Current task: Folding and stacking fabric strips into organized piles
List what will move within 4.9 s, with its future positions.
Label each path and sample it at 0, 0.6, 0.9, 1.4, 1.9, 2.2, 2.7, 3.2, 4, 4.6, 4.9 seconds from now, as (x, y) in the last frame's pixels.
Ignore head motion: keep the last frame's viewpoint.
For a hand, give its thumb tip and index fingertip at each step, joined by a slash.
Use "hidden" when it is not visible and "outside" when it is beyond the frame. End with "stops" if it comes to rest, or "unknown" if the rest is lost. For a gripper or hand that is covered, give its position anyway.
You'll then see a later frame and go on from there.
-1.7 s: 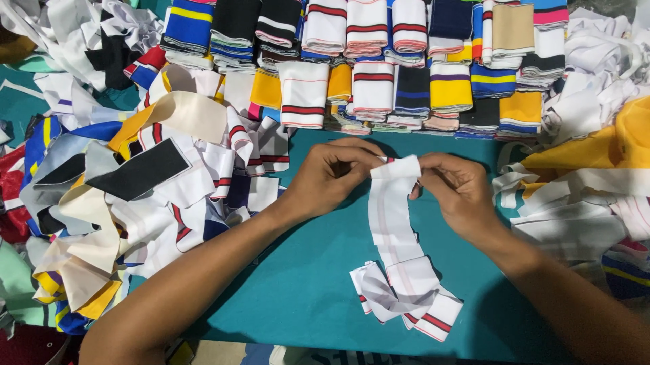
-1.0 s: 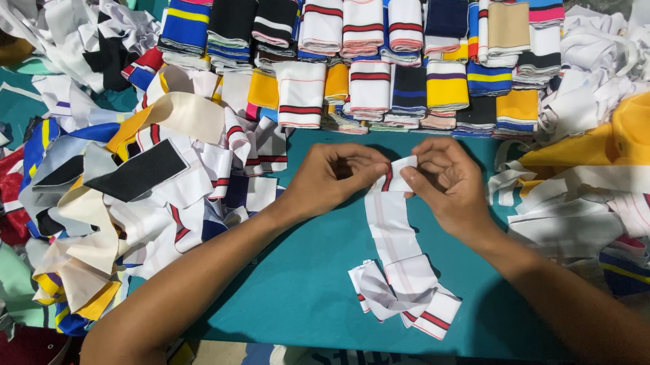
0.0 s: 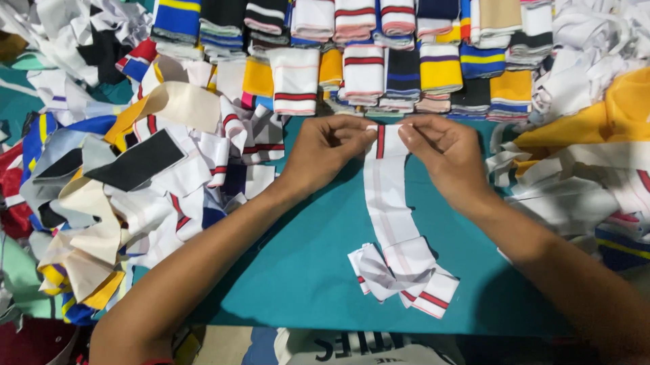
white fabric strip with red stripe: (393, 220) (391, 211) (393, 208) (393, 207) (394, 206) (398, 209) (400, 212) (396, 210) stops
left hand: (370, 136)/(371, 128) (369, 135)/(373, 127) (369, 131)/(374, 120) (372, 140)/(376, 123) (370, 142)/(378, 125) (368, 144)/(385, 138) (365, 140)/(387, 139) (376, 146)/(380, 128) (372, 146)/(381, 122) (380, 155)/(382, 129) (375, 148)/(381, 134)
right hand: (400, 128)/(396, 124) (402, 127)/(400, 123) (401, 137)/(400, 132) (400, 141)/(399, 128) (405, 140)/(400, 127) (415, 145)/(410, 144) (422, 146)/(404, 154) (422, 140)/(411, 117) (401, 146)/(403, 120) (405, 141)/(404, 129) (400, 143)/(399, 126)

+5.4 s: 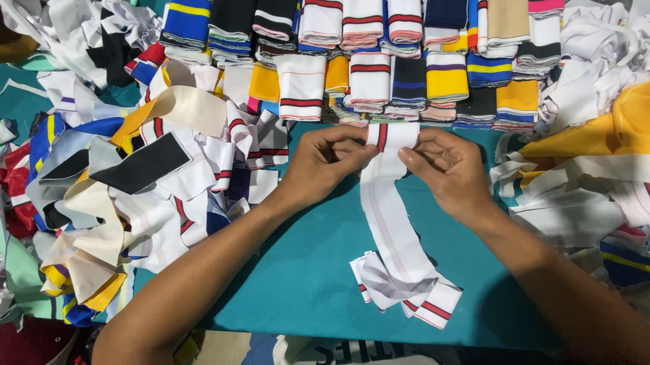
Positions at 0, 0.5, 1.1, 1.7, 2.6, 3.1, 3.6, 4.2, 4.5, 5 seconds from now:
white fabric strip with red stripe: (389, 218) (389, 221) (389, 220) (398, 221) (400, 215) (402, 220) (404, 218) (402, 212) stops
left hand: (369, 153)/(376, 138) (364, 153)/(380, 148) (372, 157)/(377, 138) (385, 169)/(390, 147) (375, 154)/(384, 137) (369, 159)/(385, 154) (385, 172)/(385, 125) (378, 161)/(379, 136) (382, 169)/(386, 146) (379, 162)/(383, 149)
right hand: (401, 154)/(400, 141) (411, 158)/(402, 157) (397, 163)/(392, 135) (409, 154)/(407, 141) (408, 153)/(403, 140) (416, 159)/(406, 163) (406, 162)/(406, 152) (402, 159)/(398, 149) (410, 156)/(407, 145) (409, 155)/(405, 146)

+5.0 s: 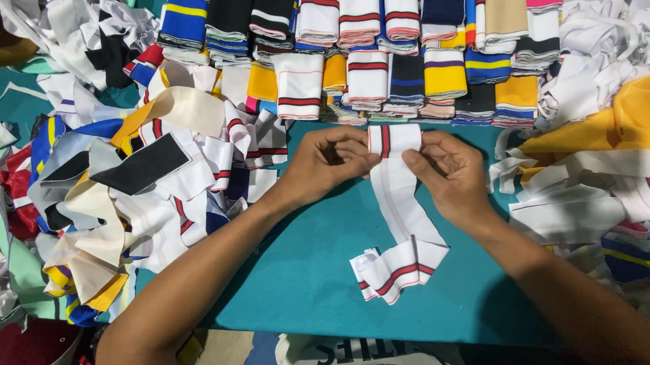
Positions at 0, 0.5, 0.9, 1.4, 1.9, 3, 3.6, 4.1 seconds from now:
white fabric strip with red stripe: (400, 208) (405, 211) (404, 208) (391, 203) (391, 200) (379, 199) (381, 203) (368, 197)
left hand: (376, 160)/(380, 146) (361, 154)/(375, 150) (376, 165)/(382, 145) (370, 150)/(372, 132) (366, 147)/(369, 127) stops
right hand: (406, 153)/(402, 143) (421, 155)/(404, 156) (405, 160)/(407, 134) (390, 206)/(396, 151) (396, 276)/(386, 258) (374, 292)/(341, 259) (441, 216)/(432, 181) (380, 260)/(364, 235)

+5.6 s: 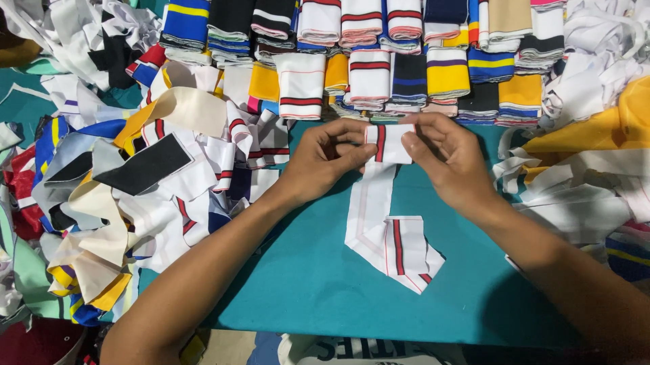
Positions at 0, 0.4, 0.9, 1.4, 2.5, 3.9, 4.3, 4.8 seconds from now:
left hand: (372, 150)/(376, 129) (371, 149)/(375, 138) (377, 149)/(379, 130) (376, 147)/(378, 125) (369, 144)/(376, 125) (375, 153)/(369, 104) (380, 158)/(381, 140) (371, 149)/(378, 130)
right hand: (405, 136)/(400, 122) (409, 135)/(403, 133) (401, 141)/(398, 132) (403, 145)/(399, 133) (405, 144)/(400, 128) (398, 155)/(397, 141) (403, 153)/(400, 138) (405, 147)/(400, 132)

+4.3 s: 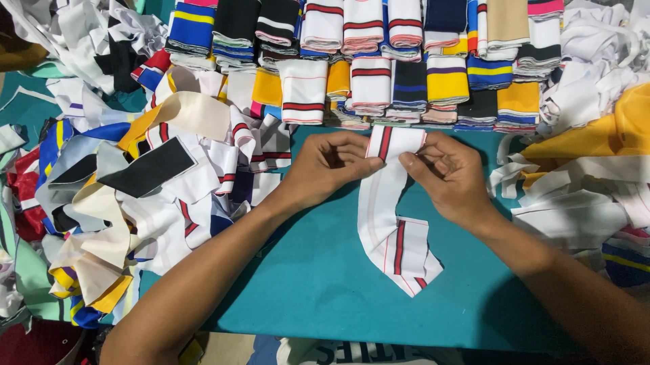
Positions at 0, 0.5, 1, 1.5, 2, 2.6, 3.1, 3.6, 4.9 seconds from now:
white fabric strip with red stripe: (379, 203) (378, 199) (381, 207) (382, 203) (388, 196) (391, 194) (389, 190) (391, 190) (380, 191)
left hand: (380, 164)/(382, 146) (371, 155)/(378, 136) (357, 155)/(371, 148) (372, 162)/(377, 142) (379, 161)/(381, 141) (380, 165)/(383, 151) (371, 153)/(379, 135) (371, 158)/(379, 125) (369, 153)/(371, 137)
right hand: (403, 159)/(400, 144) (404, 153)/(400, 138) (413, 158)/(400, 153) (415, 154)/(410, 127) (400, 156)/(396, 145) (404, 153)/(399, 141) (407, 151)/(401, 138) (410, 158)/(405, 147) (395, 232)/(390, 232)

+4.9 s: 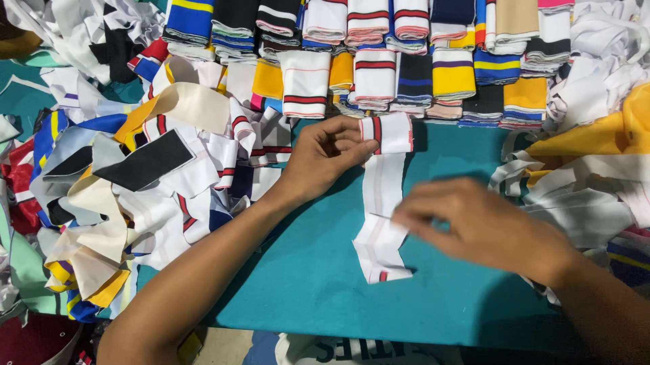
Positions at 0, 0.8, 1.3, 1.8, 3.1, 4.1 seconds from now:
left hand: (373, 148)/(376, 131) (371, 147)/(379, 134) (374, 148)/(380, 134) (382, 155)/(386, 140) (370, 144)/(382, 117) (385, 159)/(387, 135)
right hand: (399, 229)/(394, 229) (406, 148)/(399, 131) (402, 154)/(394, 139) (412, 146)/(404, 133) (434, 146)/(411, 136) (405, 148)/(401, 134)

